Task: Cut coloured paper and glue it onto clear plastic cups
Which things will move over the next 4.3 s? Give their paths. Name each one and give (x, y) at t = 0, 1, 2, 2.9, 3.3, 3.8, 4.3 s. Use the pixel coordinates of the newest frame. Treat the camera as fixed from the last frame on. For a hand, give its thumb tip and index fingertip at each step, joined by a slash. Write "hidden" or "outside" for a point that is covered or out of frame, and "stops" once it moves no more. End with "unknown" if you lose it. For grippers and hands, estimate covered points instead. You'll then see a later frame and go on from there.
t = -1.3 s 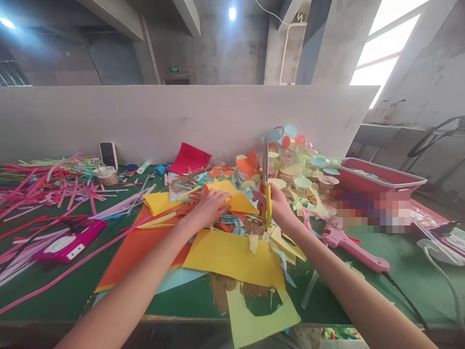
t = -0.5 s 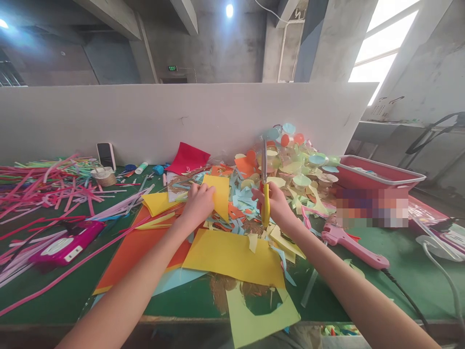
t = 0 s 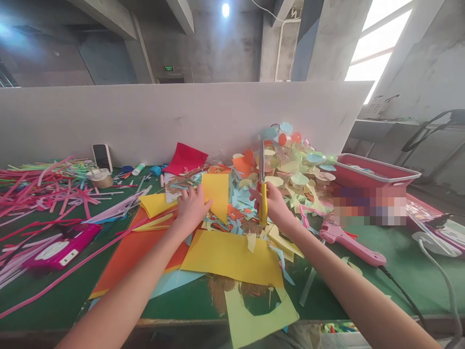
scissors with yellow and red handles: (262, 189) (262, 189) hidden (243, 201) stops
small folded yellow paper: (216, 196) (222, 198) (204, 166) (209, 160) (202, 160) (216, 167) (216, 170)
left hand: (208, 200)/(199, 188) (217, 204)/(207, 206) (206, 178)/(202, 176) (208, 175)/(207, 174) (203, 173)/(202, 173) (214, 178)/(212, 178) (216, 180)/(213, 183)

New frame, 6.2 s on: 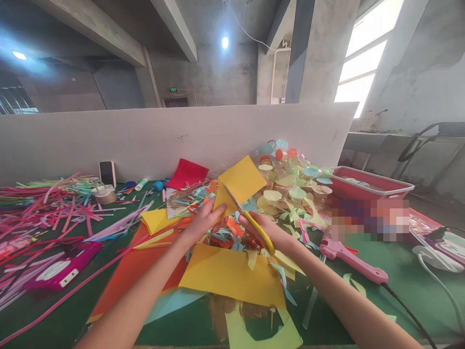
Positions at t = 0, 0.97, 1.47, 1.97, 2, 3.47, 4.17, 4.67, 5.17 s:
scissors with yellow and red handles: (245, 212) (247, 211) (249, 208) (249, 207) (249, 207) (265, 197) (263, 198) stops
small folded yellow paper: (225, 198) (231, 205) (229, 202) (227, 200) (227, 200) (241, 219) (240, 221) stops
yellow paper offcut: (244, 178) (255, 200) (241, 226) (241, 226) (241, 226) (247, 225) (245, 226) stops
left hand: (230, 206)/(227, 210) (239, 216)/(234, 213) unknown
right hand: (234, 221)/(249, 228) (238, 215)/(252, 228) (238, 212)/(254, 227) (238, 212)/(255, 226) (238, 212)/(255, 226) (252, 196)/(265, 214) (251, 197)/(261, 216) (248, 200)/(260, 218) (248, 201)/(260, 218)

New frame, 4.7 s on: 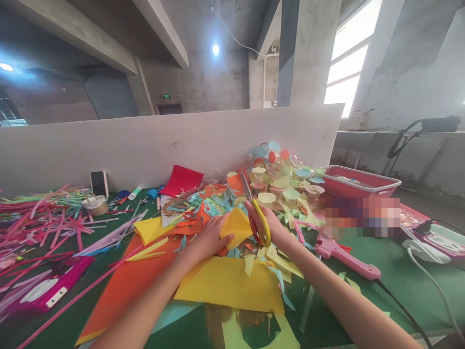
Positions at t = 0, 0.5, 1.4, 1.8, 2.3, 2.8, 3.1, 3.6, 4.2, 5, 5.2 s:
scissors with yellow and red handles: (254, 203) (253, 203) (257, 202) (255, 203) (255, 202) (253, 205) (252, 205) (250, 209) (246, 218) (247, 232) (247, 233)
small folded yellow paper: (234, 227) (233, 226) (171, 189) (150, 219) (150, 221) (153, 221) (153, 223) (157, 221) (152, 226) stops
yellow paper offcut: (239, 233) (238, 234) (178, 203) (154, 231) (156, 233) (160, 233) (162, 233) (167, 232) (167, 232) hidden hidden
large yellow paper sheet: (230, 283) (230, 283) (230, 283) (230, 283) (230, 283) (230, 283) (230, 283) (230, 283) (227, 268) (211, 205) (221, 193)
left hand: (231, 234)/(228, 214) (223, 223)/(226, 213) (159, 195)/(158, 190) (135, 222)/(140, 218) (141, 224)/(138, 218) (147, 224)/(141, 220) (147, 224)/(143, 222) (165, 216)/(157, 208) (215, 247)/(217, 254) (190, 194)/(204, 191) (202, 185)/(216, 184)
right hand: (241, 204)/(255, 222) (241, 206)/(254, 222) (243, 202)/(256, 217) (242, 204)/(258, 222) (241, 204)/(257, 222) (240, 206)/(256, 224) (240, 207)/(256, 223) (237, 213)/(251, 224) (239, 221)/(252, 224) (251, 231)/(252, 229) (241, 212)/(241, 211)

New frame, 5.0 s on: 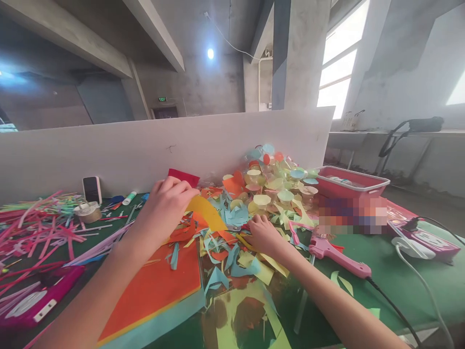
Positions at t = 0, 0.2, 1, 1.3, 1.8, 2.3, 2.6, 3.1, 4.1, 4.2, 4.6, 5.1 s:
large yellow paper sheet: (204, 210) (214, 198) (228, 204) (227, 216) (219, 203) (226, 201) (224, 189) (220, 193) (231, 197) (235, 199) (239, 192) (234, 189)
left hand: (184, 199)/(199, 195) (196, 190)/(211, 189) (216, 196)/(232, 197) (211, 194)/(228, 194) (209, 191)/(218, 191) (210, 182)/(223, 181) (212, 178)/(196, 157) (223, 188)/(223, 185) (229, 195)/(233, 193) (230, 199)/(237, 191) (219, 203)/(231, 188) (213, 199)/(224, 185)
right hand: (247, 234)/(248, 231) (236, 215)/(236, 214) (240, 212)/(241, 216) (243, 209)/(244, 218) (246, 203)/(252, 219) (241, 211)/(239, 219) (239, 208)/(237, 214) (245, 211)/(242, 192) (241, 205)/(245, 193) (244, 204)/(251, 190) (260, 198)/(254, 210) (255, 197)/(254, 212)

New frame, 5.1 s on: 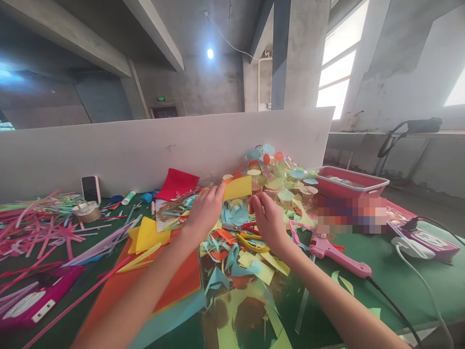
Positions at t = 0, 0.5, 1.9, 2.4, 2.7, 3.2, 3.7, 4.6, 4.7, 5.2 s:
large yellow paper sheet: (235, 189) (234, 191) (219, 192) (220, 187) (222, 187) (224, 187) (227, 187) (229, 186) (229, 185) (228, 203)
left hand: (214, 199)/(224, 185) (211, 199)/(224, 186) (222, 189)/(226, 185) (226, 191)/(230, 186) (227, 191)/(230, 184) (234, 192)/(234, 190) (241, 203)/(239, 196) (236, 202)/(233, 204) (236, 203)/(233, 204) (230, 208)/(225, 212)
right hand: (256, 197)/(254, 211) (250, 200)/(252, 213) (233, 221)/(229, 218) (240, 207)/(241, 215) (242, 206)/(245, 211) (242, 205)/(243, 206) (242, 204)/(246, 211) (247, 201)/(250, 208) (248, 200)/(250, 208) (250, 198)/(252, 205)

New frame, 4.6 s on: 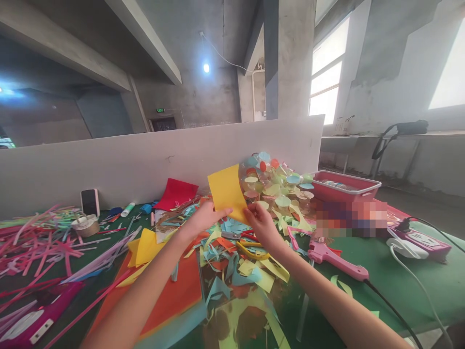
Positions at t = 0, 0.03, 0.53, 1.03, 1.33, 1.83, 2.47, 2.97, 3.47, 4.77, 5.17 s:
large yellow paper sheet: (227, 195) (227, 194) (227, 212) (235, 215) (229, 199) (232, 193) (231, 195) (224, 192) (246, 202) (225, 195) (236, 191)
left hand: (235, 211)/(232, 212) (235, 211)/(231, 213) (229, 216)/(224, 221) (225, 218)/(224, 218) (230, 213)/(228, 214) (247, 214)/(242, 219) (237, 207)/(234, 213) (229, 205)/(226, 213) (250, 215)/(247, 223) (234, 200)/(234, 199) (225, 208)/(228, 204)
right hand: (245, 209)/(248, 216) (246, 208)/(249, 215) (248, 206)/(251, 213) (247, 205)/(249, 208) (238, 212)/(244, 209) (240, 209)/(241, 216) (252, 199)/(255, 209) (252, 199)/(254, 215) (245, 205)/(240, 220) (231, 227)/(233, 234) (245, 241)/(254, 238)

